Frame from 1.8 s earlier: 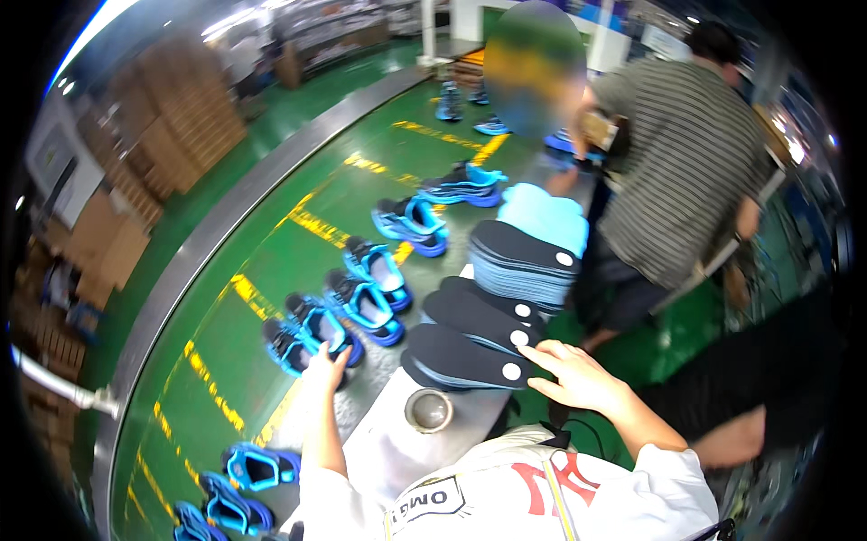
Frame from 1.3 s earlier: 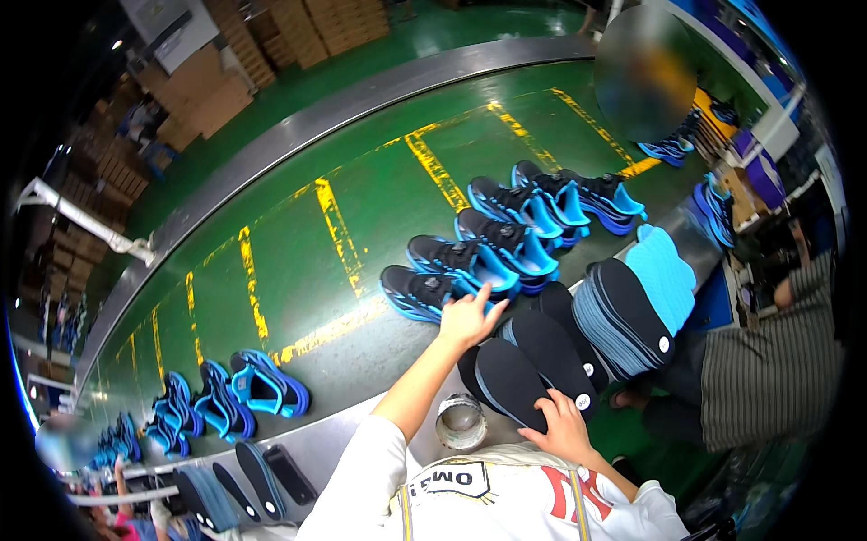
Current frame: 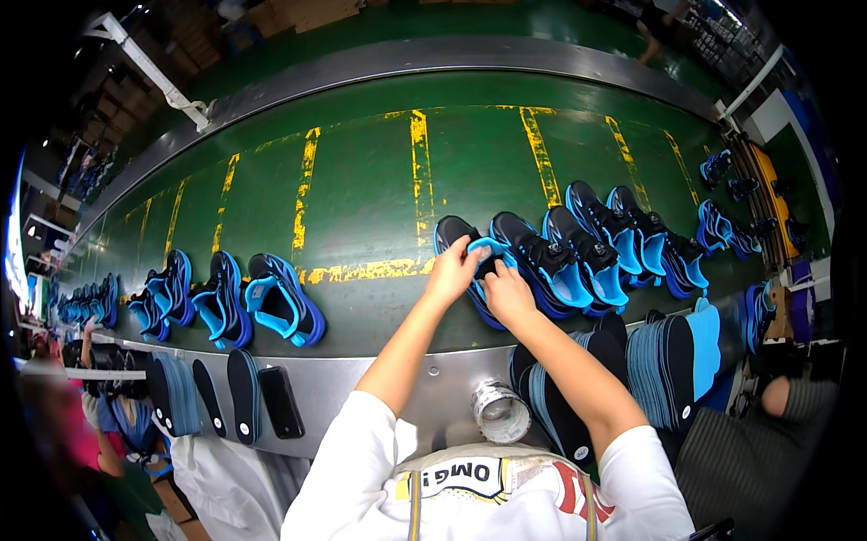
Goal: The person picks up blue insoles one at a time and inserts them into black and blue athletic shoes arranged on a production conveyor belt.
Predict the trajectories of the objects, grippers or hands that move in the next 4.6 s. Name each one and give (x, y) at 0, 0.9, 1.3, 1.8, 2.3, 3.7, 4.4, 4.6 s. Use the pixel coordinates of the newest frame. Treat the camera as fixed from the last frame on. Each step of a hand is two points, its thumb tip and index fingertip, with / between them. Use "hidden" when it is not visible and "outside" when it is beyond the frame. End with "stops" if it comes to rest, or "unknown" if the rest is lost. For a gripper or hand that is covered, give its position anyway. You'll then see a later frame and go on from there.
black and blue insole: (485, 272) (493, 275) (492, 278) (527, 305) (505, 290) (491, 281) (490, 291) (490, 291)
left hand: (478, 251)/(470, 242) (482, 252)/(472, 256) (487, 255)/(478, 239) (488, 258)/(477, 245) (477, 256)/(471, 253) (480, 249)/(471, 262) stops
right hand: (486, 286)/(489, 279) (492, 295)/(495, 295) (491, 292)/(492, 290) (551, 317)/(545, 307) (529, 321)/(534, 317) (495, 295)/(493, 290) (499, 310)/(495, 295) (496, 304)/(490, 294)

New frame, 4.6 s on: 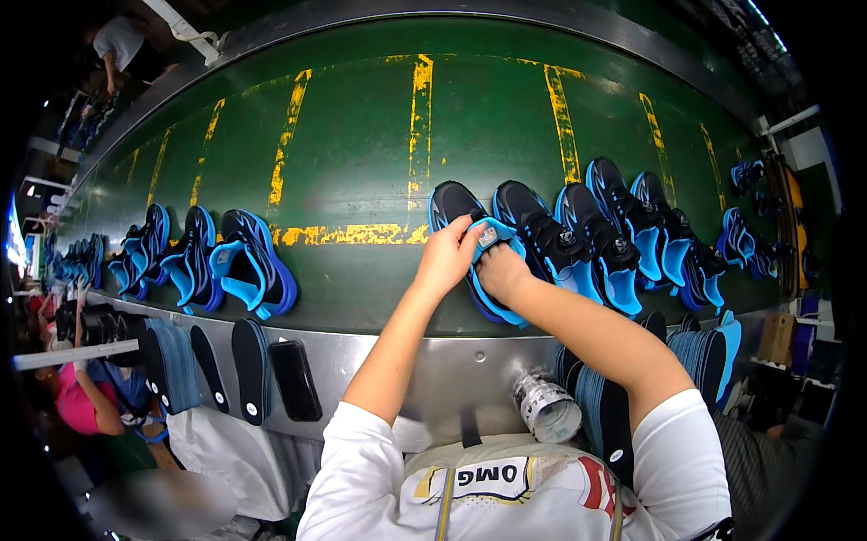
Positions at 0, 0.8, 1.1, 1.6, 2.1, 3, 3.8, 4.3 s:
black and blue athletic shoe: (477, 250) (468, 242) (470, 246) (475, 259) (422, 238) (432, 240) stops
black and blue athletic shoe: (543, 239) (543, 239) (543, 239) (543, 239) (543, 239) (539, 248) (533, 243) (526, 245)
black and blue insole: (487, 267) (488, 270) (488, 271) (494, 290) (422, 231) (444, 254) stops
black and blue insole: hidden hidden hidden hidden (679, 374) (641, 321) (552, 253) (544, 259)
left hand: (481, 227)/(471, 238) (490, 253)/(491, 230) (470, 231)/(462, 218) (491, 272)/(483, 250) (396, 201)/(384, 183) (545, 229)/(527, 207) (543, 221)/(526, 212) (538, 226)/(529, 224)
right hand: (491, 285)/(486, 272) (460, 264)/(459, 251) (493, 313)/(513, 308) (517, 347)/(522, 342) (670, 383)/(686, 357) (625, 310)/(622, 310) (552, 270)/(556, 259) (556, 283)/(556, 280)

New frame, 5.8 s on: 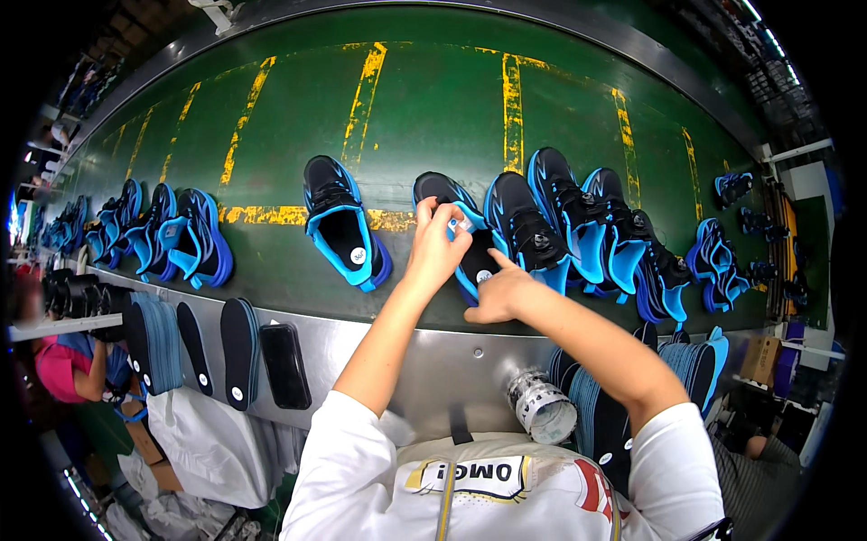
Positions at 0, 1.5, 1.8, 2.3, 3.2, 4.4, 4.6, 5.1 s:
black and blue athletic shoe: (455, 235) (419, 225) stops
black and blue athletic shoe: (526, 235) (526, 251) (534, 252) (524, 250) (518, 250) (540, 258) (544, 257) (528, 248)
black and blue athletic shoe: (614, 230) (614, 230) (614, 230) (614, 230) (614, 230) (614, 230) (614, 234) (643, 229)
black and blue insole: (477, 261) (436, 240) stops
black and blue insole: hidden (629, 320) (550, 274) (535, 268) (523, 264) (547, 276) (549, 273) (540, 266)
left hand: (457, 231)/(452, 210) (526, 224)/(512, 219) (529, 219)/(515, 233) (522, 228)/(509, 241) (519, 227)/(507, 243) (505, 243)/(500, 235) (482, 177)/(476, 183) (543, 305)/(552, 297)
right hand: (468, 310)/(496, 307) (632, 380)/(645, 367) (561, 312)/(563, 307) (531, 304)/(543, 289) (527, 285)/(527, 278) (568, 345)/(569, 321) (598, 297)/(615, 264) (610, 291)/(612, 276)

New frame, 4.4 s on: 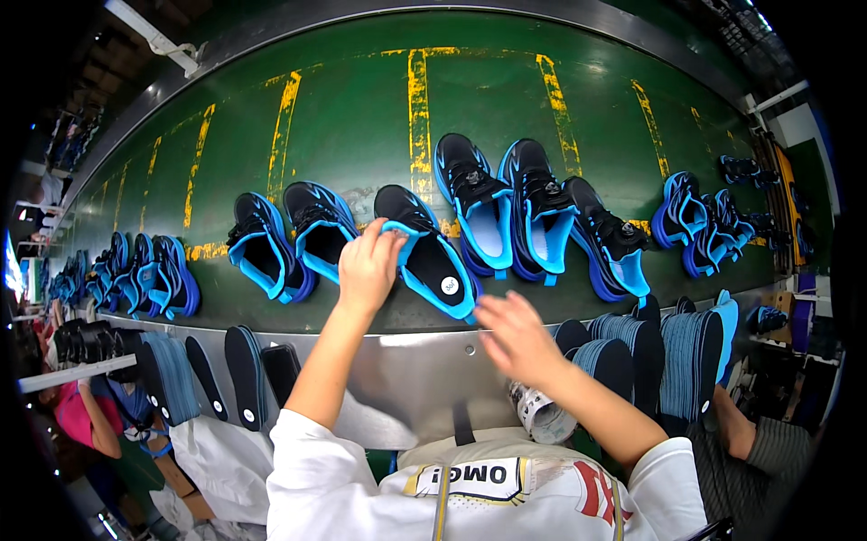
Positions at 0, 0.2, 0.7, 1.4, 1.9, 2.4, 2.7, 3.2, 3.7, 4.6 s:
black and blue athletic shoe: (473, 203) (473, 203) (473, 203) (473, 203) (473, 203) (475, 204) (494, 220) (527, 240) (527, 240) (520, 242)
black and blue athletic shoe: (536, 210) (540, 210) (587, 198) stops
black and blue insole: hidden hidden hidden hidden hidden (669, 349) (690, 348) (544, 246) (548, 251) (534, 250)
left hand: (402, 241)/(393, 235) (342, 186)/(338, 192) (448, 300)/(458, 290) (426, 286)/(421, 282) (432, 296)/(438, 292) (464, 199)/(456, 164) (493, 185)/(476, 184) (529, 211)/(517, 222) (531, 215)/(520, 221) (520, 213)/(506, 207)
right hand: (486, 339)/(481, 313) (529, 282)/(542, 243) (529, 275)/(523, 258) (469, 325)/(471, 313) (544, 344)/(540, 315) (655, 396)/(677, 375) (684, 379)/(701, 363) (548, 267)/(550, 268) (561, 280)/(563, 271) (537, 272)/(533, 267)

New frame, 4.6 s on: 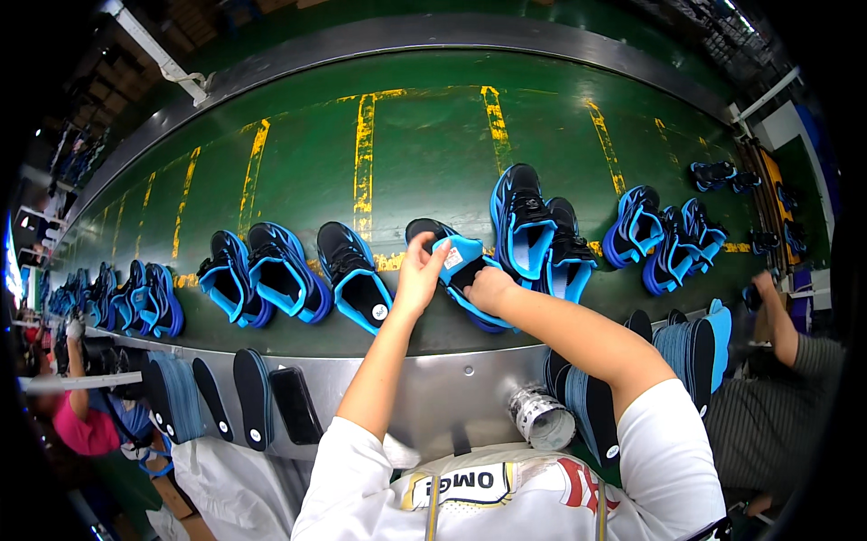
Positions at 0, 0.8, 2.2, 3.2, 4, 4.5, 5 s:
black and blue athletic shoe: (522, 222) (522, 222) (521, 228) (538, 260) stops
black and blue insole: (469, 279) (485, 304) (479, 287) stops
black and blue insole: hidden (615, 387) (625, 396) (553, 273) (545, 274) (541, 276) (546, 287)
left hand: (444, 245)/(436, 240) (463, 297)/(457, 288) (520, 224)/(521, 197) (542, 233)/(525, 239) (544, 242)/(527, 256) (545, 241)/(529, 256) (543, 256)/(539, 239)
right hand: (475, 300)/(475, 296) (516, 365)/(511, 350) (616, 442)/(641, 430) (548, 303)/(561, 283) (549, 288)/(550, 285) (544, 296)/(546, 292) (551, 316)/(560, 318)

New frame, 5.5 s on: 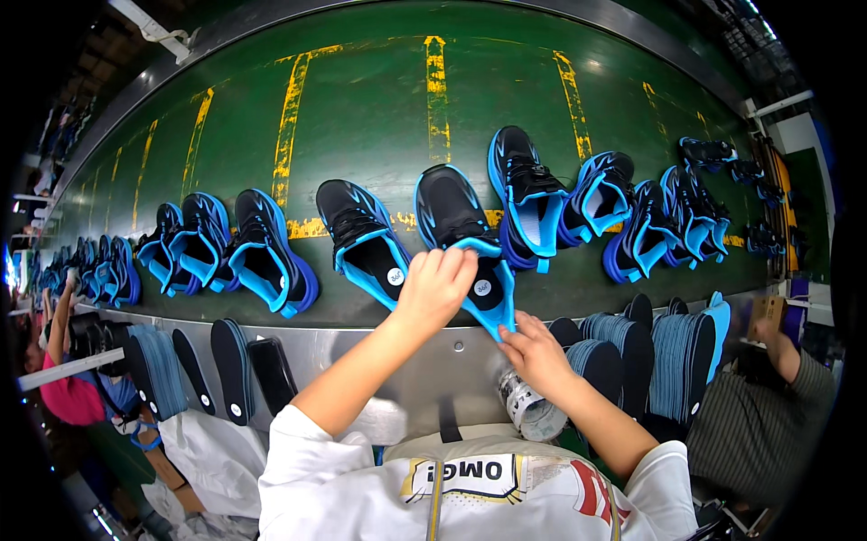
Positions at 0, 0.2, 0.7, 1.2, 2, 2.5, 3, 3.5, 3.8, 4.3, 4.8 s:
black and blue athletic shoe: (465, 248) (441, 241) (432, 234) stops
black and blue athletic shoe: (526, 196) (526, 196) (526, 196) (523, 202) (533, 245) (526, 245) (533, 246) stops
black and blue athletic shoe: (597, 197) (597, 197) (597, 197) (597, 197) (597, 197) (597, 197) (597, 197) (629, 199) (642, 204) (648, 216) (648, 216)
black and blue insole: (482, 281) (449, 260) (441, 251) stops
black and blue insole: hidden (640, 371) (642, 360) (692, 299) (571, 277) (663, 373) hidden hidden hidden hidden hidden
black and blue insole: (229, 369) (229, 369) (229, 369) (229, 369) (229, 369) (229, 369) (229, 369) (229, 369) (229, 369) (267, 361) (601, 344)
left hand: (464, 270)/(468, 256) (413, 233)/(413, 224) (449, 186)/(439, 173) (538, 184)/(520, 165) (532, 230)/(521, 211) (510, 226)/(504, 219) (605, 395)/(601, 389) (602, 396)/(595, 391) (487, 356)/(484, 350) (291, 396)/(253, 394) (579, 416)/(579, 391)
right hand: (502, 349)/(500, 331) (475, 337)/(473, 309) (629, 401)/(647, 371) (689, 320)/(683, 316) (590, 306)/(588, 306) (653, 409)/(669, 391) (575, 252)/(589, 203) (649, 245)/(658, 227) (665, 251)/(674, 218) (648, 315)/(654, 281) (588, 387)/(604, 358)

